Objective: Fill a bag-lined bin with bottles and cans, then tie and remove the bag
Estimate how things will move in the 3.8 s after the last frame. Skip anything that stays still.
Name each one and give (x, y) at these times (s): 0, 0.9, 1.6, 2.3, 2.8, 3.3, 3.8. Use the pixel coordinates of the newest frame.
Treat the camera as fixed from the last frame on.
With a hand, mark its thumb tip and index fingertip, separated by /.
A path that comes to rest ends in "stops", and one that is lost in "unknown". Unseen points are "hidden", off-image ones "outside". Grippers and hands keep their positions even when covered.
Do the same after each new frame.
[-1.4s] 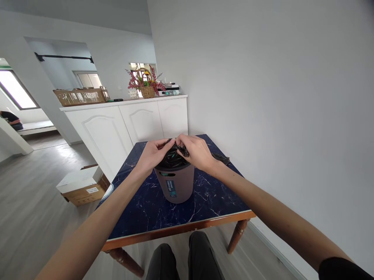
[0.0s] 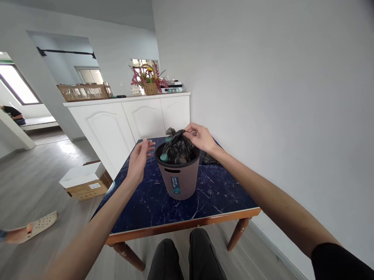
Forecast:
filled black trash bag: (178, 149) (252, 156) (242, 167) (237, 168) stops
empty black trash bag: (209, 159) (209, 159) (209, 159) (205, 155) (207, 160) (232, 184) (236, 206)
left hand: (147, 140)/(152, 142) (156, 185)/(156, 192) (158, 186)/(157, 193) (158, 187)/(158, 194) (158, 186)/(158, 194) (160, 188)/(159, 194) (201, 211)/(198, 202)
right hand: (183, 133)/(185, 135) (261, 125)/(266, 129) (219, 165)/(222, 166) (204, 161)/(205, 158) (202, 154)/(199, 152) (242, 175)/(242, 172) (235, 191)/(232, 187)

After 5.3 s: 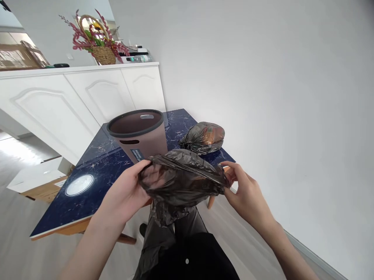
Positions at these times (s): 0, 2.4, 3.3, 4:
empty black trash bag: (182, 184) (131, 128) (123, 138) (143, 132)
left hand: (153, 159)/(163, 168) (77, 133)/(33, 102) (77, 138)/(56, 125) (91, 113)/(92, 122)
right hand: (226, 185)/(220, 167) (125, 128)/(123, 128) unknown

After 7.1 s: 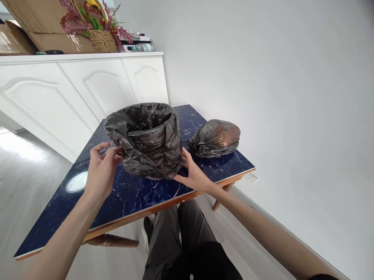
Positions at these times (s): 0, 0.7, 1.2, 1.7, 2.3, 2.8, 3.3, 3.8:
mauve plastic bin: (151, 146) (146, 146) (152, 133) (183, 115) (186, 116) stops
empty black trash bag: (146, 139) (137, 139) (146, 125) (181, 106) (186, 107) stops
left hand: (119, 146)/(109, 145) (122, 161)/(120, 163) (123, 166)/(123, 167) (122, 167)/(124, 168) (129, 172)/(130, 174) (131, 177)/(132, 178) stops
right hand: (171, 177)/(178, 145) (142, 145)/(138, 136) (148, 124)/(156, 122) (179, 103)/(184, 100) (174, 164)/(174, 169) stops

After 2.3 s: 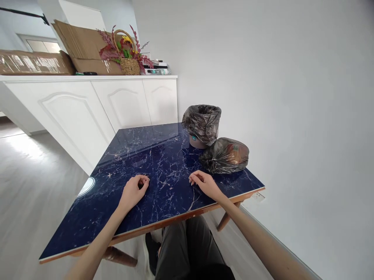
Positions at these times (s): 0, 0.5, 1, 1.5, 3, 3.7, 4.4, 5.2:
filled black trash bag: (226, 156) (226, 156) (226, 156) (226, 156) (217, 161) (166, 160) (169, 161) (161, 172)
left hand: (149, 181)/(148, 182) (151, 185)/(150, 186) (151, 186)/(151, 186) (151, 187)/(151, 187) (151, 188)/(151, 188) (156, 189)/(155, 176) (140, 178)/(138, 172) (129, 189)/(121, 178)
right hand: (191, 176)/(191, 181) (193, 176)/(193, 181) (193, 176)/(192, 181) (192, 178)/(192, 181) (200, 178)/(202, 177) (161, 182)/(163, 180) (168, 177)/(167, 174) (178, 187)/(170, 186)

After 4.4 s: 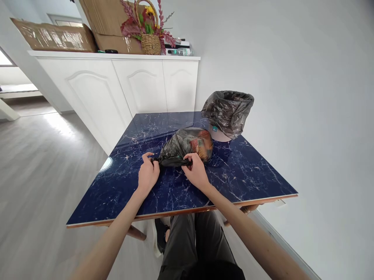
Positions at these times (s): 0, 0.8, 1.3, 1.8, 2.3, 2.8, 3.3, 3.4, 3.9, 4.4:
filled black trash bag: (187, 148) (180, 158) (180, 159) (180, 158) (178, 157) (173, 159) stops
clear bottle with teal cap: hidden hidden hidden hidden hidden (146, 164) (91, 143) (100, 139) (117, 141) (116, 140)
left hand: (155, 162)/(153, 155) (145, 171)/(137, 159) (172, 179)/(175, 178) (175, 180)/(181, 178) (164, 164)/(162, 151) (149, 164)/(145, 160) (80, 124)/(63, 136) (86, 119)/(70, 130) (111, 120)/(102, 130) (112, 121)/(99, 129)
right hand: (184, 165)/(184, 161) (197, 176)/(188, 175) (195, 182)/(186, 177) (199, 182)/(201, 163) (203, 172)/(206, 162) (204, 171)/(206, 163) (203, 172)/(205, 165) (202, 172)/(205, 165) (203, 169)/(204, 163) (203, 168)/(204, 163)

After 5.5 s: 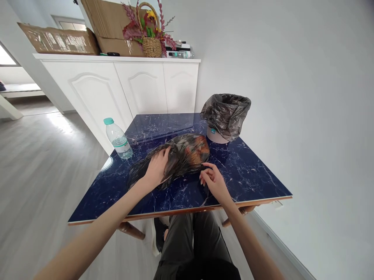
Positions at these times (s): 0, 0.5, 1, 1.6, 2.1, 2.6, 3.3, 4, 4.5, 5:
filled black trash bag: (176, 157) (176, 159) (170, 165) (170, 165) (170, 165) (170, 167) (169, 168) (172, 171) (179, 167) (185, 166)
left hand: (170, 169)/(171, 151) (167, 162)/(169, 153) (95, 133)/(87, 128) (104, 133)/(93, 130) (104, 136)/(88, 128) (100, 144)/(88, 138) (108, 142)/(94, 139) (106, 151)/(86, 144) (138, 197)/(149, 189) (180, 163)/(190, 156)
right hand: (201, 171)/(202, 166) (201, 171)/(202, 166) (201, 172)/(202, 167) (199, 174)/(201, 169) (183, 182)/(189, 168) (170, 178)/(173, 167) (184, 176)/(190, 157) (195, 175)/(197, 146) (199, 176)/(206, 147) (215, 177)/(221, 156)

